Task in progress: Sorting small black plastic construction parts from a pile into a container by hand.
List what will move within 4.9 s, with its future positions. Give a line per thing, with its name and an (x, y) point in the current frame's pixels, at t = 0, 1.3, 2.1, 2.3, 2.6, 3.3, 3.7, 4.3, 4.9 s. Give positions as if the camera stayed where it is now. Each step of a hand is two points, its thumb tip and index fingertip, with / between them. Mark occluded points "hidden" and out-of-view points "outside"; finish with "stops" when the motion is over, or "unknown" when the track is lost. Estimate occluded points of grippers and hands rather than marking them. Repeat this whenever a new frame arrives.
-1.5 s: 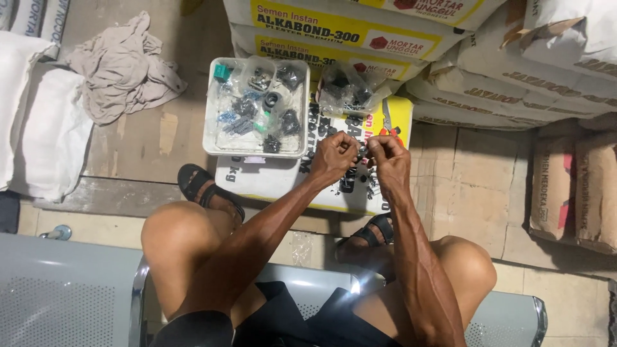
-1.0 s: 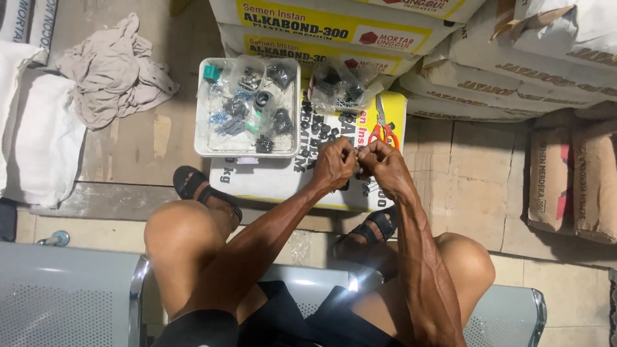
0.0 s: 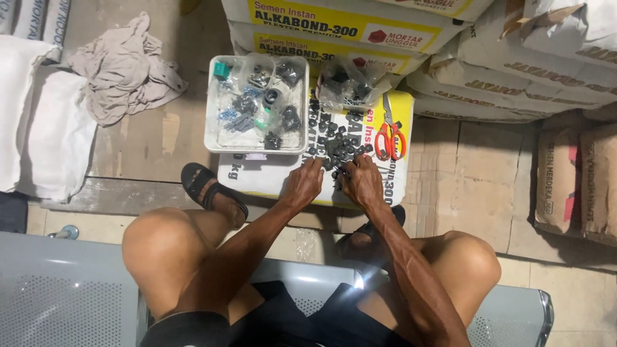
small black plastic clip: hidden (360, 161) (356, 147) (356, 145) (358, 147) (358, 130) hidden hidden hidden
left hand: (320, 173)/(320, 166) (363, 165)/(363, 164) (352, 146)/(350, 141) (349, 146)/(350, 142) (353, 148)/(357, 147) (349, 132)/(354, 128) (335, 138)/(338, 132) (342, 133)/(344, 133) (334, 155)/(337, 154)
right hand: (343, 177)/(347, 171) (364, 156)/(362, 153) (363, 154)/(356, 153) (360, 155)/(356, 154) (365, 154)/(359, 155) (356, 148)/(358, 123) (329, 160)/(329, 157) (321, 157)/(321, 153) (364, 155)/(362, 150)

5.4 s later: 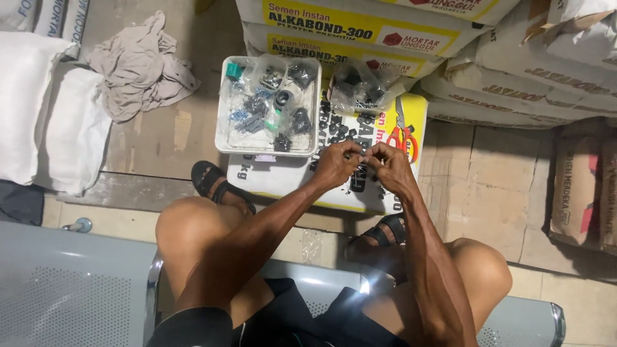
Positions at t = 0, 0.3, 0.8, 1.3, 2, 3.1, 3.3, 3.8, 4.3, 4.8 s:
small black plastic clip: (362, 154) (356, 149) (354, 145) (365, 151) (367, 147) hidden hidden hidden hidden hidden
left hand: (359, 156)/(361, 148) (353, 144)/(354, 142) (351, 144)/(352, 140) (358, 144)/(359, 140) (364, 147)/(371, 144) (344, 179)/(343, 180) (348, 166)/(351, 163) (347, 140)/(348, 133) (349, 142)/(350, 138) (358, 140)/(364, 137)
right hand: (363, 161)/(363, 159) (368, 169)/(367, 162) (376, 159)/(374, 154) (373, 159)/(372, 159) (365, 151)/(372, 149) (355, 189)/(354, 182) (367, 171)/(363, 167) (365, 162)/(363, 149) (362, 156)/(359, 147) (368, 144)/(372, 126)

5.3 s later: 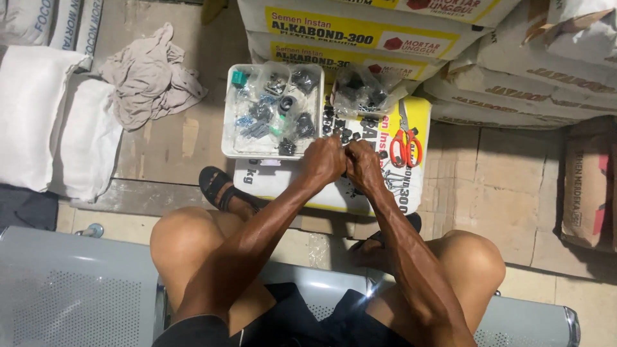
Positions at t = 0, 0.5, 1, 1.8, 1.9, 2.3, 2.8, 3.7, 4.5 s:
small black plastic clip: hidden hidden (383, 165) (362, 160) (358, 160) (368, 140) (352, 142) hidden hidden
left hand: (343, 152)/(339, 154) (345, 178)/(343, 177) (350, 177)/(350, 175) (349, 156)/(352, 151) (350, 157)/(353, 153) (357, 141)/(360, 137) (342, 146)/(350, 145) (347, 171)/(349, 171) (352, 180)/(356, 181)
right hand: (348, 157)/(345, 154) (374, 184)/(375, 176) (382, 174)/(380, 170) (367, 168)/(364, 170) (365, 168)/(363, 171) (369, 153)/(378, 131) (349, 149)/(356, 148) (385, 165)/(378, 167) (386, 159)/(383, 154)

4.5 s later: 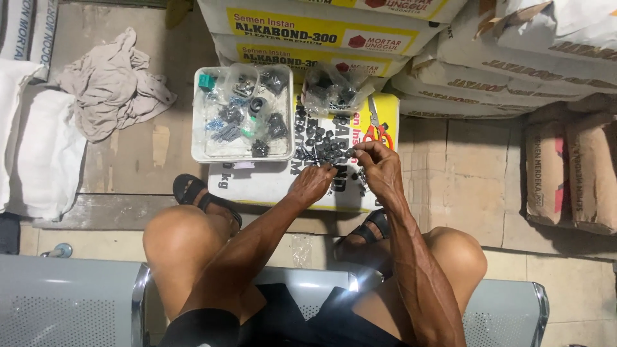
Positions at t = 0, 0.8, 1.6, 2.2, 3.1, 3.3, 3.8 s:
small black plastic clip: (352, 152) (343, 147) (339, 138) hidden hidden hidden hidden
small black plastic clip: hidden hidden hidden hidden (354, 158) (347, 152) (329, 147)
left hand: (327, 176)/(331, 177) (331, 139)/(330, 134) (330, 137)/(339, 136) (321, 141)/(317, 145) (330, 168)/(332, 166) (328, 148)/(331, 143) (322, 139)/(322, 136)
right hand: (357, 153)/(353, 148) (350, 152)/(346, 143) (340, 140)/(339, 131) (327, 149)/(326, 144) (355, 159)/(353, 158) (351, 154)/(349, 144) (338, 153)/(331, 148)

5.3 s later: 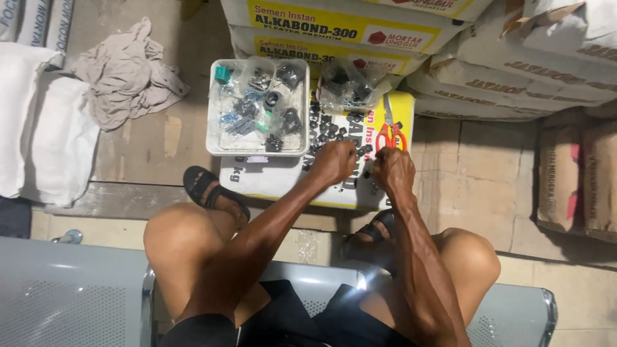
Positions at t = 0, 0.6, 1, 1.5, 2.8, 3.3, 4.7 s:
small black plastic clip: hidden hidden (362, 151) (349, 147) hidden hidden hidden
left hand: (352, 160)/(354, 164) (362, 175)/(370, 175) (359, 151)/(357, 142) (342, 139)/(339, 135) (347, 155)/(346, 159) (336, 177)/(336, 181) (349, 142)/(353, 140)
right hand: (377, 163)/(375, 159) (371, 170)/(370, 165) (384, 146)/(380, 136) (358, 152)/(355, 146) (378, 161)/(378, 158) (375, 177)/(373, 173) (362, 146)/(361, 137)

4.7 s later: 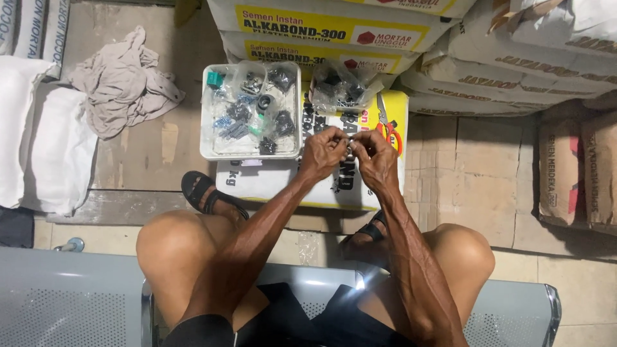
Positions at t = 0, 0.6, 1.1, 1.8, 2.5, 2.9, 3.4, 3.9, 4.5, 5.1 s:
left hand: (343, 141)/(347, 138) (338, 147)/(339, 150) (349, 170)/(351, 170) (357, 163)/(363, 157) (347, 138)/(344, 133) (343, 142)/(341, 137) (350, 142)/(355, 140) (332, 144)/(336, 144) (340, 147)/(340, 149) (356, 163)/(357, 160)
right hand: (355, 144)/(354, 135) (358, 149)/(358, 147) (370, 177)/(368, 175) (376, 162)/(372, 159) (367, 150)/(361, 140) (360, 153)/(353, 146) (359, 145)/(354, 139) (335, 152)/(335, 150) (368, 148)/(367, 149) (365, 159)/(366, 156)

